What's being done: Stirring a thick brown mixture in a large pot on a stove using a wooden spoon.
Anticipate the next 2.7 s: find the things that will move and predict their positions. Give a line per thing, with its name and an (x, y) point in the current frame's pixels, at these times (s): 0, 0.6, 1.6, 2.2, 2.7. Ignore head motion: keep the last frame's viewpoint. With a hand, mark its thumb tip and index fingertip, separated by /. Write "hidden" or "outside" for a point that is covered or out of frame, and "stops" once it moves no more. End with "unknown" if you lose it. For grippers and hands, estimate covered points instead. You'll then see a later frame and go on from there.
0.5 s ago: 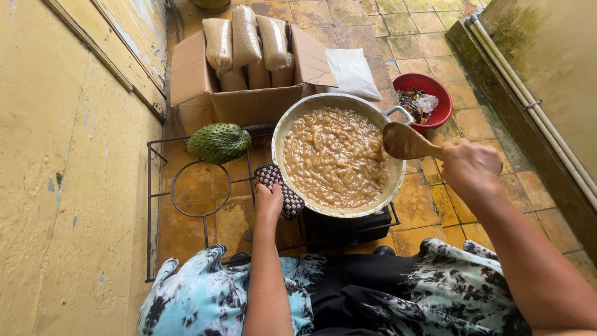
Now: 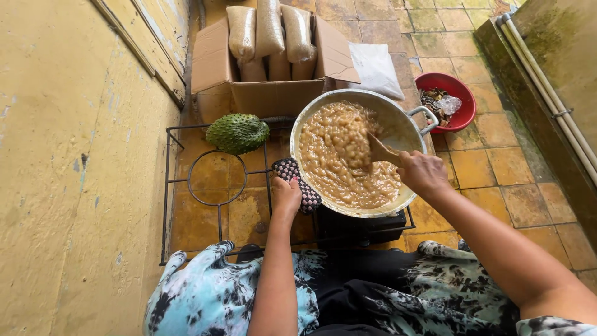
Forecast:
wooden spoon: (390, 156) (440, 157) (408, 141) (414, 176) (414, 177)
right hand: (401, 171)/(406, 163) (465, 171)/(461, 176) (434, 165)/(438, 149) (430, 197)/(435, 186) (434, 197)/(433, 186)

